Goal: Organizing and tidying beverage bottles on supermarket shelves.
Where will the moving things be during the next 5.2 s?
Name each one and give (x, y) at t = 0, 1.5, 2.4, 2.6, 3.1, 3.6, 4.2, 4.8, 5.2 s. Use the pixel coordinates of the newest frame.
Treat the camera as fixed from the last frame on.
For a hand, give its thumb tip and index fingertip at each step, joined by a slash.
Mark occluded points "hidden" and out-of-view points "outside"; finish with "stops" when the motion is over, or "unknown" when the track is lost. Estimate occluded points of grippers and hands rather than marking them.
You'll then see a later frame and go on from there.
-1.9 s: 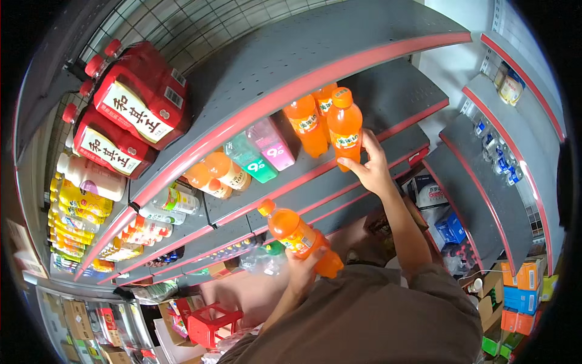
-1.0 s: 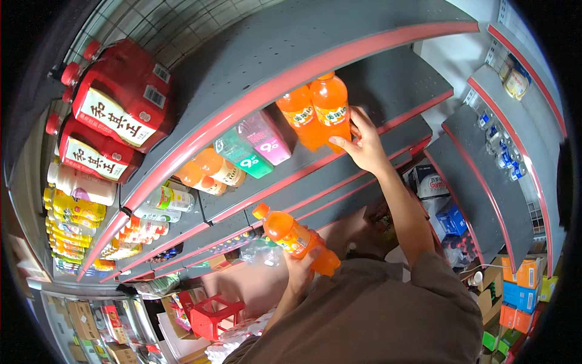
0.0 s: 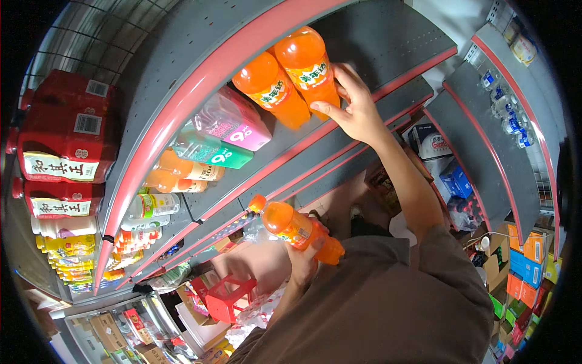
orange soda bottle: (308, 69) (287, 54) (283, 49) (286, 50) (291, 52) (289, 52) (295, 58) stops
orange soda bottle: (298, 230) (298, 236) (310, 249) (312, 247) (306, 251) (299, 255) (290, 253) (290, 259) (277, 216)
left hand: (323, 241)/(307, 219) (319, 246)/(304, 223) (333, 263)/(317, 238) (335, 262)/(320, 237) (333, 265)/(315, 241) (324, 264)/(304, 240) (316, 253)/(293, 227) (316, 253)/(291, 232) (315, 225)/(289, 186)
right hand: (315, 103)/(319, 70) (295, 80)/(294, 51) (291, 88)/(295, 54) (292, 86)/(296, 52) (297, 85)/(297, 46) (300, 84)/(297, 53) (300, 83)/(300, 52) (310, 80)/(320, 45) (318, 245)/(306, 210)

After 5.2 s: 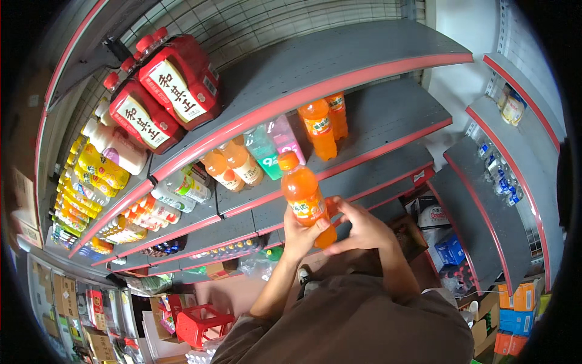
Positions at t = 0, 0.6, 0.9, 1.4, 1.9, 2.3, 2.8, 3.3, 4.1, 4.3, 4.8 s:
orange soda bottle: (306, 200) (367, 136) (345, 127) (344, 124) (342, 123) (343, 124) (343, 124) (343, 124) hidden hidden hidden
left hand: (328, 222)/(313, 195) (341, 175)/(313, 150) (341, 157)/(307, 134) (337, 159)/(314, 137) (338, 160)/(310, 136) (340, 159)/(311, 134) (337, 248)/(331, 227) (284, 283)/(272, 282) (224, 303)/(216, 305) (225, 304)/(221, 305) (186, 312)/(183, 313)
right hand: (325, 245)/(322, 214) (356, 165)/(365, 138) (347, 155)/(350, 128) (347, 150)/(346, 119) (344, 146)/(345, 117) (361, 152)/(367, 140) (338, 220)/(339, 217) (316, 260)/(311, 248) (228, 253)/(225, 252) (203, 260)/(200, 259) (181, 279)/(178, 277)

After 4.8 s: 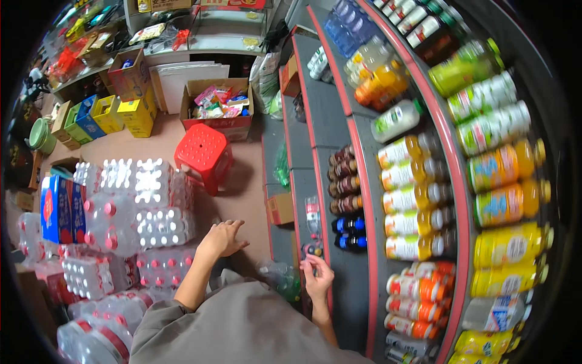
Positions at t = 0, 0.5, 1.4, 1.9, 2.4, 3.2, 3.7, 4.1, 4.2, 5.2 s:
white AD milk bottle with green cap: hidden (319, 56) (319, 56) (319, 56) (318, 57) (233, 93) (200, 110) (190, 116) (185, 112) (219, 126)
white AD milk bottle with green cap: hidden (323, 62) (323, 62) (323, 62) (322, 63) (239, 103) (204, 123) (191, 129) (187, 124) (193, 119)
white AD milk bottle with green cap: hidden (334, 68) (334, 68) (334, 68) (334, 68) (333, 70) (347, 82) (345, 83) (339, 81) (296, 147)
left hand: (247, 245)/(241, 223) (223, 174)/(221, 155) (293, 97)/(294, 84) (332, 79)/(338, 61) (326, 73)/(324, 62) (246, 113)/(241, 105) (209, 132)/(204, 123) (193, 137)/(187, 123) (190, 135)/(183, 118) (206, 97)/(224, 85)
right hand: (304, 262)/(307, 255) (298, 191)/(301, 184) (294, 125)/(295, 122) (294, 128)/(294, 126) (299, 122)/(299, 122) (329, 74)/(349, 69) (343, 79)/(366, 83) (339, 84)/(358, 85) (330, 83)/(347, 84) (282, 146)/(312, 139)

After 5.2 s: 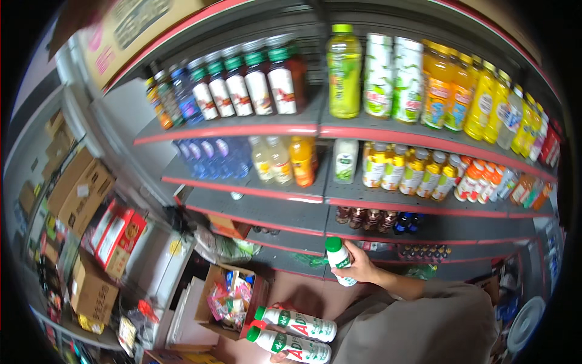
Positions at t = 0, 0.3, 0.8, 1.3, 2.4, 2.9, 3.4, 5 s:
white AD milk bottle with green cap: (298, 323) (348, 300) (415, 271) (451, 271) (513, 258) (532, 241) (537, 242) (528, 242)
white AD milk bottle with green cap: (291, 347) (343, 319) (418, 279) (451, 274) (515, 248) (536, 239) (540, 241) (537, 236)
white AD milk bottle with green cap: (341, 261) (400, 252) (451, 251) (487, 265) (534, 247) hidden hidden (551, 145)
left hand: (270, 332)/(253, 311) (326, 293)/(313, 266) (406, 244)/(402, 220) (431, 241)/(435, 223) (501, 232)/(503, 225) (527, 242)/(529, 232) (532, 245)/(534, 236) (530, 241)/(527, 228)
right hand: (333, 272)/(334, 244) (388, 260)/(393, 235) (443, 253)/(447, 234) (483, 262)/(490, 252) (541, 242)/(538, 238) unknown

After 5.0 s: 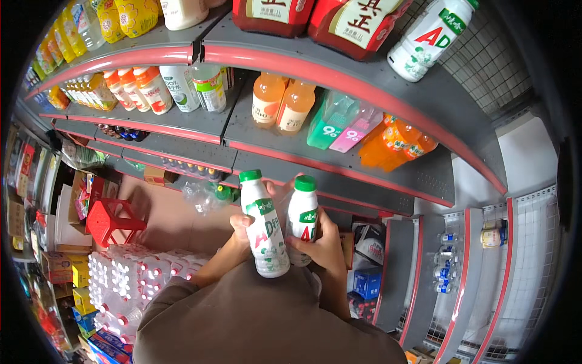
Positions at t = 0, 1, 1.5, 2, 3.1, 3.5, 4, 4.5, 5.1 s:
white AD milk bottle with green cap: (303, 221) (445, 59) (430, 45) (430, 30) (425, 35) (425, 35) (425, 35) (425, 35) hidden
white AD milk bottle with green cap: (264, 226) (241, 223) (249, 205) (261, 215) (479, 107) (455, 66) (458, 72) (458, 72) hidden
left hand: (248, 222)/(273, 190) (227, 229)/(245, 195) (241, 209)/(260, 177) (244, 219)/(266, 189) (276, 238)/(287, 216) (269, 233)/(276, 215) (270, 237)/(264, 213) (228, 224)/(211, 213) (162, 239)/(150, 241)
right hand: (289, 241)/(304, 204) (414, 52)/(470, 59) (398, 41)/(455, 48) (398, 36)/(461, 45) (427, 107)/(474, 110) (427, 70)/(465, 76) (272, 233)/(271, 204) (298, 219)/(295, 191) (185, 226)/(171, 204)

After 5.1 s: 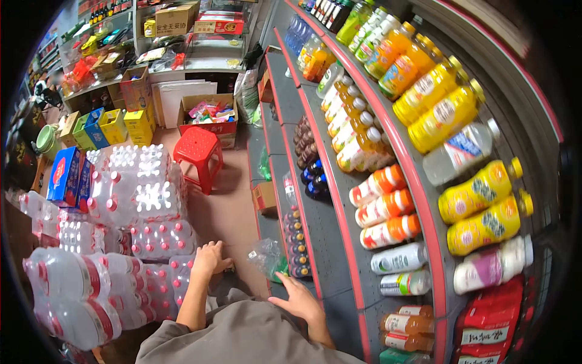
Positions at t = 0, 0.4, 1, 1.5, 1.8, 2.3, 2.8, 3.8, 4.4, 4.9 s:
white AD milk bottle with green cap: hidden hidden hidden (291, 71) (291, 71) (296, 71) (233, 91) (251, 101) (262, 140) (266, 186)
white AD milk bottle with green cap: hidden hidden hidden hidden (295, 68) (295, 68) (297, 68) (264, 77) (279, 122) (274, 179)
left hand: (232, 262)/(221, 245) (191, 240)/(179, 228) (212, 150)/(205, 142) (239, 130)/(234, 126) (263, 101)/(263, 94) (301, 81)/(299, 71) (238, 97)/(236, 97) (249, 105)/(258, 109) (258, 142)/(265, 155) (254, 184)/(259, 196)
right hand: (270, 299)/(279, 273) (239, 246)/(239, 221) (253, 159)/(258, 147) (266, 129)/(274, 129) (267, 112)/(274, 114) (273, 111)/(280, 112) (307, 83)/(321, 90) (257, 101)/(268, 103) (263, 142)/(281, 148) (263, 175)/(264, 202)

